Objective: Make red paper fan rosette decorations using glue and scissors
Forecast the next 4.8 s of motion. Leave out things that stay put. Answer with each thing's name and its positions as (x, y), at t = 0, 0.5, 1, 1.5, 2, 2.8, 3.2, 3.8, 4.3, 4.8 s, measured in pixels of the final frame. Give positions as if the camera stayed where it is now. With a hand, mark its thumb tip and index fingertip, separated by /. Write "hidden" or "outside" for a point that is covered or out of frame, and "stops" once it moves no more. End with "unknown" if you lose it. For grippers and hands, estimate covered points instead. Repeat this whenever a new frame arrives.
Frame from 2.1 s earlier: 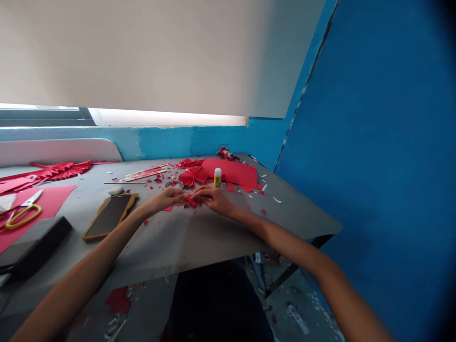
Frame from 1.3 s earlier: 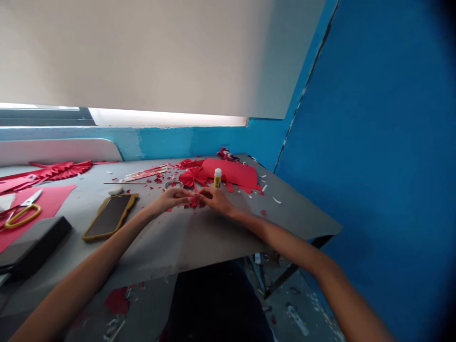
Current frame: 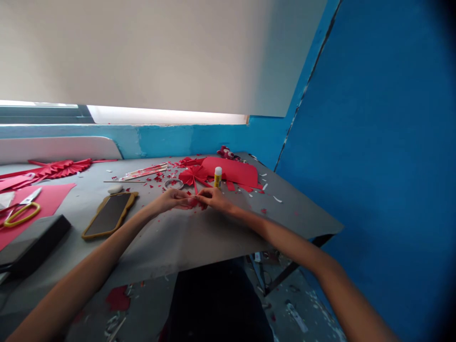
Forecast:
small red paper piece: (193, 199) (193, 198) (194, 197) (196, 197) (197, 196) (198, 196) (194, 192) (191, 191) (190, 190) (194, 193)
left hand: (194, 202)/(196, 202) (194, 203)/(196, 201) (193, 201)/(194, 200) (195, 200)/(195, 202) (196, 202)/(197, 201) (197, 201)/(199, 199) (194, 193)/(193, 194) (193, 192)/(193, 194) (192, 188)/(192, 191) (195, 193)/(196, 194)
right hand: (194, 197)/(196, 200) (193, 198)/(196, 199) (197, 189)/(200, 198) (196, 193)/(200, 200) (196, 196)/(200, 202) (198, 194)/(202, 199) (198, 193)/(195, 192) (203, 194)/(192, 192) (203, 193)/(190, 191) (199, 191)/(197, 193)

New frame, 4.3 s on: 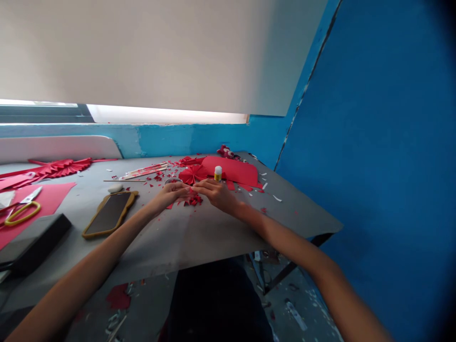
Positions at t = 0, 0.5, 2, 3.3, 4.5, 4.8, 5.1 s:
small red paper piece: (190, 189) (194, 192) (200, 193) stops
left hand: (192, 187)/(192, 190) (195, 192)/(196, 193) (199, 197)/(200, 200) (197, 197)/(197, 198) (198, 193)/(197, 196) stops
right hand: (203, 192)/(190, 190) (199, 191)/(197, 192) (198, 194)/(203, 200) (199, 192)/(203, 197) (199, 190)/(201, 198) (200, 188)/(204, 195) (199, 188)/(200, 193)

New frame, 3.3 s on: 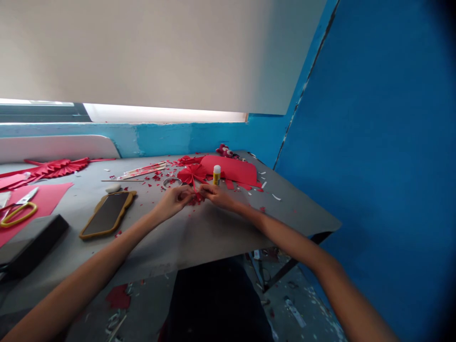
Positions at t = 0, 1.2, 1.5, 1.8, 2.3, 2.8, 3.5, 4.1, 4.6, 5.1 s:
small red paper piece: (197, 193) (197, 190) (198, 191) (197, 191) (194, 189) (193, 188) (191, 186) (196, 190) stops
left hand: (196, 196)/(196, 198) (197, 193)/(196, 196) (198, 194)/(196, 193) (198, 195)/(196, 192) (194, 190)/(194, 189) (193, 189)/(193, 190) (189, 187)/(190, 186) (194, 190)/(195, 191) (197, 193)/(197, 195) (198, 193)/(198, 194)
right hand: (198, 192)/(202, 197) (198, 189)/(200, 197) (199, 187)/(203, 194) (198, 187)/(199, 193) (198, 189)/(196, 190) (200, 192)/(195, 190) (202, 191)/(190, 187) (200, 183)/(196, 194) (198, 188)/(199, 195) (197, 189)/(200, 197)

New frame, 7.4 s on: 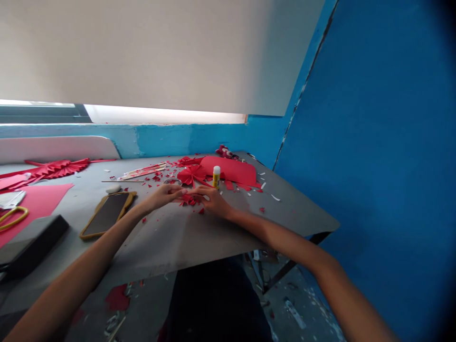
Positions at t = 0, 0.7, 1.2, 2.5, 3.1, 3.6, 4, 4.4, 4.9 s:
small red paper piece: (183, 192) (193, 195) (194, 197) (196, 200) (192, 195) (193, 192) stops
left hand: (187, 192)/(188, 197) (194, 200)/(193, 198) (193, 201)/(195, 200) (197, 208)/(199, 209) (194, 200)/(196, 202) (194, 200)/(194, 200) (195, 197)/(194, 197) (190, 190)/(193, 190) (191, 192)/(195, 193)
right hand: (194, 197)/(186, 193) (193, 194)/(195, 195) (193, 195)/(195, 195) (195, 199)/(196, 200) (192, 194)/(193, 193) (194, 193)/(190, 191) (195, 186)/(194, 186) (197, 190)/(191, 188) (200, 194)/(187, 192)

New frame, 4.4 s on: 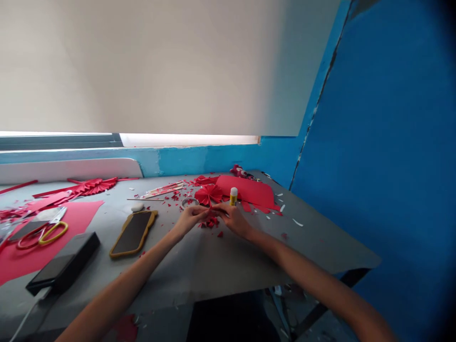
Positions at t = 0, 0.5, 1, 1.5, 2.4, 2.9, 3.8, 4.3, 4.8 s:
right hand: (216, 213)/(211, 210) (220, 216)/(207, 213) (220, 214)/(208, 213) (214, 212)/(216, 219) (214, 211)/(212, 210) (214, 212)/(209, 209) (218, 214)/(207, 210) (215, 206)/(213, 216) (214, 209)/(216, 218)

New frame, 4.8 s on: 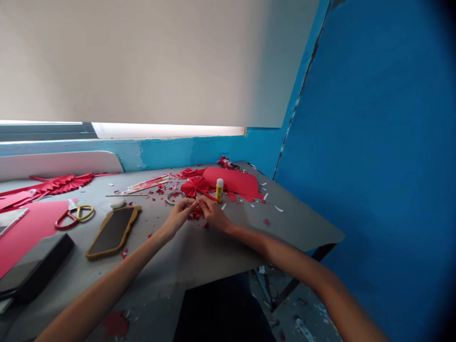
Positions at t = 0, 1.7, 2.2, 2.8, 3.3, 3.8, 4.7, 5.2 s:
scissors with red and yellow handles: (74, 214) (77, 221) (100, 169) (194, 189) (191, 203) (192, 204) (193, 204) hidden
small red paper piece: (197, 201) (195, 198) (185, 192) (173, 186) (181, 185) (184, 188) stops
right hand: (199, 201)/(202, 209) (36, 213)/(65, 213) (88, 171)/(94, 182) (194, 195)/(199, 202) (187, 228)/(187, 220) (188, 234)/(189, 221) (189, 219)/(188, 218) unknown

